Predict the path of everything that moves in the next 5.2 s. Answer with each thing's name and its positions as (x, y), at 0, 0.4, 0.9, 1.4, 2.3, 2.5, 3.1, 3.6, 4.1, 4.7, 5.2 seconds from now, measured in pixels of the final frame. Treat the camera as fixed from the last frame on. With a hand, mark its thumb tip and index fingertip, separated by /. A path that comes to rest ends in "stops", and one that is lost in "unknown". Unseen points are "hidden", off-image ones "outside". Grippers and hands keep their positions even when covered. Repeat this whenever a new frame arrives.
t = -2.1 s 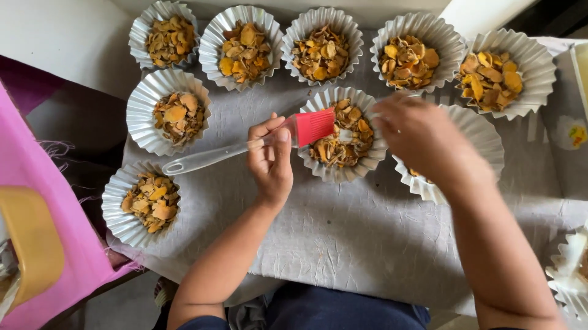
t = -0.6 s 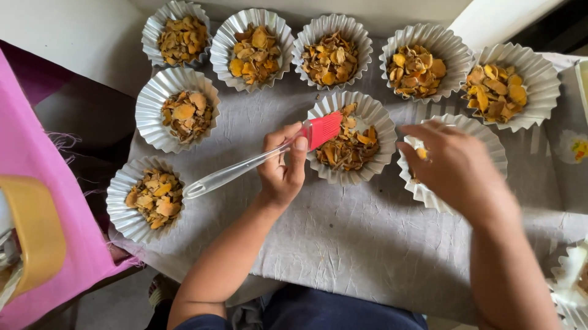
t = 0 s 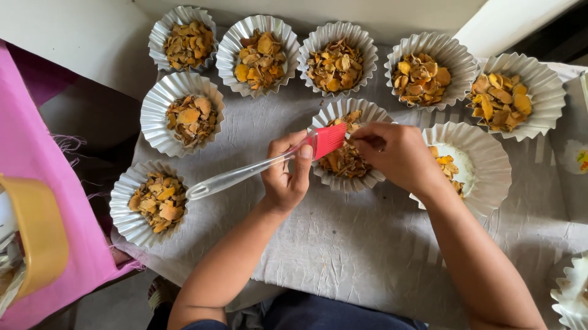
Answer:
left hand: (306, 146)/(302, 131) (307, 153)/(302, 139) (306, 148)/(303, 134) (311, 152)/(308, 137) (298, 141)/(297, 132) (302, 141)/(299, 131) (314, 148)/(311, 138) (304, 144)/(300, 132) (306, 148)/(302, 136) (320, 161)/(317, 149) (302, 151)/(298, 138)
right hand: (358, 146)/(356, 138) (393, 151)/(392, 139) (370, 154)/(376, 152) (365, 143)/(365, 135) (337, 162)/(341, 155) (331, 161)/(341, 155) (398, 131)/(399, 128) (364, 154)/(369, 142) (358, 149)/(356, 143) (370, 134)/(366, 131) (417, 155)/(421, 154)

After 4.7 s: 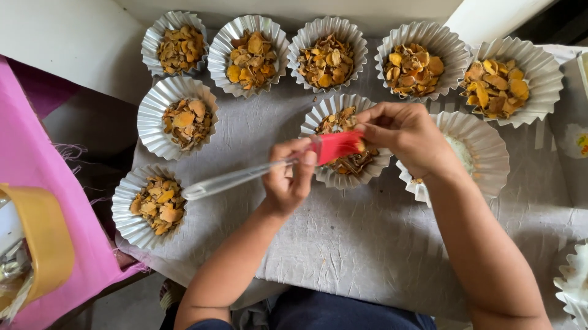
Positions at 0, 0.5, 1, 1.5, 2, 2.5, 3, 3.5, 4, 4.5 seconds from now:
red silicone brush with clear handle: (274, 166) (258, 159) (260, 158) (272, 170) (268, 161) (263, 157) (265, 156) (263, 157) (265, 158) (263, 163)
large dried turmeric slice: hidden hidden hidden (356, 134) (401, 151) (449, 169) hidden hidden hidden hidden
left hand: (313, 158)/(309, 146) (293, 148)/(289, 135) (299, 146)/(293, 132) (313, 154)/(308, 142) (305, 150)/(301, 136) (302, 142)/(297, 131) (304, 143)/(301, 133) (301, 144)/(297, 132) (303, 144)/(299, 133) (301, 152)/(294, 139)
right hand: (361, 128)/(357, 126) (410, 148)/(415, 146) (340, 159)/(348, 155) (364, 142)/(364, 129) (420, 150)/(429, 121) (338, 147)/(346, 148) (371, 135)/(371, 126) (370, 166)/(369, 155) (361, 152)/(374, 151) (355, 144)/(354, 135)

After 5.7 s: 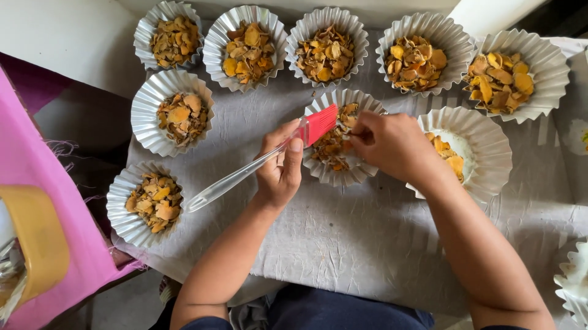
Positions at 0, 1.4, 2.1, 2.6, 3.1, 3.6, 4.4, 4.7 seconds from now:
red silicone brush with clear handle: (266, 159) (259, 157) (287, 177) (262, 165) (260, 161) (268, 175) (266, 164) (266, 166)
left hand: (296, 141)/(296, 120) (293, 140)/(292, 122) (323, 165)/(325, 149) (294, 150)/(293, 130) (293, 144)/(290, 123) (307, 158)/(304, 142) (298, 146)/(296, 126) (298, 150)/(295, 130)
right hand: (352, 142)/(361, 137) (337, 151)/(338, 146) (378, 139)/(373, 131) (369, 149)/(367, 133) (350, 132)/(356, 131) (358, 149)/(355, 137) (353, 144)/(357, 140) (349, 144)/(347, 121)

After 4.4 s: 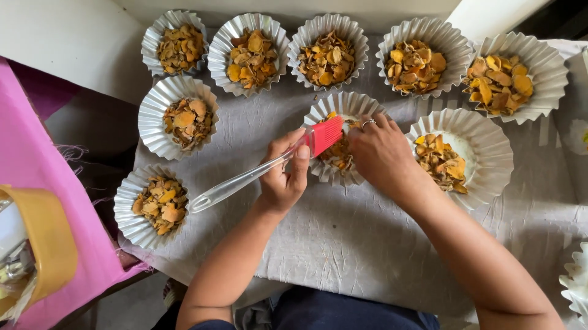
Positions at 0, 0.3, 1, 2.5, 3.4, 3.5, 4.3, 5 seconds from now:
red silicone brush with clear handle: (269, 166) (269, 168) (268, 162) (269, 169) (288, 175) (274, 167) (269, 164) (264, 167)
left hand: (301, 149)/(299, 129) (301, 153)/(297, 133) (304, 147)/(299, 128) (300, 151)/(294, 130) (323, 157)/(323, 141) (311, 152)/(311, 138) (303, 142)/(303, 127) (299, 152)/(299, 137)
right hand: (355, 147)/(359, 142) (350, 146)/(348, 124) (419, 143)/(414, 125) (398, 141)/(399, 124) (359, 138)/(359, 136) (379, 139)/(378, 141) (346, 164)/(348, 146) (363, 136)/(365, 127)

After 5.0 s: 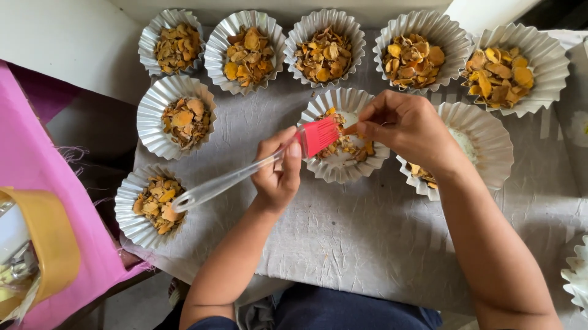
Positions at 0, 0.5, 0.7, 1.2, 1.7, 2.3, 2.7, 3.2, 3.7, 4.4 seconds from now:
red silicone brush with clear handle: (260, 165) (266, 162) (257, 160) (254, 159) (272, 160) (262, 154) (252, 153) (253, 159) (274, 170) (255, 160)
left hand: (295, 149)/(295, 134) (302, 148)/(299, 129) (292, 145)/(286, 126) (285, 140)/(281, 121) (309, 149)/(308, 135) (298, 140)/(295, 124) (284, 133)/(281, 116) (287, 143)/(284, 127) (313, 155)/(313, 138) (286, 140)/(282, 121)
right hand: (358, 131)/(361, 122) (448, 132)/(445, 123) (404, 122)/(404, 119) (338, 139)/(342, 136) (357, 134)/(360, 129) (447, 155)/(451, 154) (363, 135)/(363, 129) (350, 143)/(350, 133) (381, 150)/(378, 134) (324, 156)/(320, 139)

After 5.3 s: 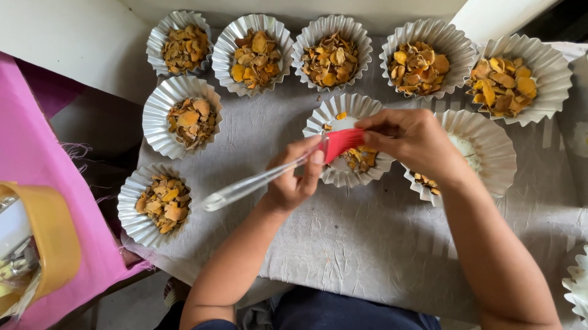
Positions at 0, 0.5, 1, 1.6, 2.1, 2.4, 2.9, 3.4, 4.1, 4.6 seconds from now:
red silicone brush with clear handle: (284, 169) (259, 159) (261, 159) (285, 165) (271, 163) (272, 164) (280, 168) (270, 166) (266, 160) (275, 166)
left hand: (322, 156)/(323, 143) (293, 146)/(291, 129) (295, 141)/(293, 125) (323, 156)/(323, 142) (307, 151)/(303, 132) (307, 150)/(305, 132) (319, 158)/(317, 142) (308, 150)/(311, 137) (299, 143)/(297, 126) (315, 155)/(313, 140)
right hand: (362, 142)/(359, 130) (413, 137)/(407, 124) (352, 151)/(353, 143) (378, 146)/(375, 141) (425, 142)/(422, 130) (364, 160)/(363, 154) (361, 139)/(360, 131) (415, 144)/(414, 129) (345, 159)/(346, 149) (354, 147)/(355, 139)

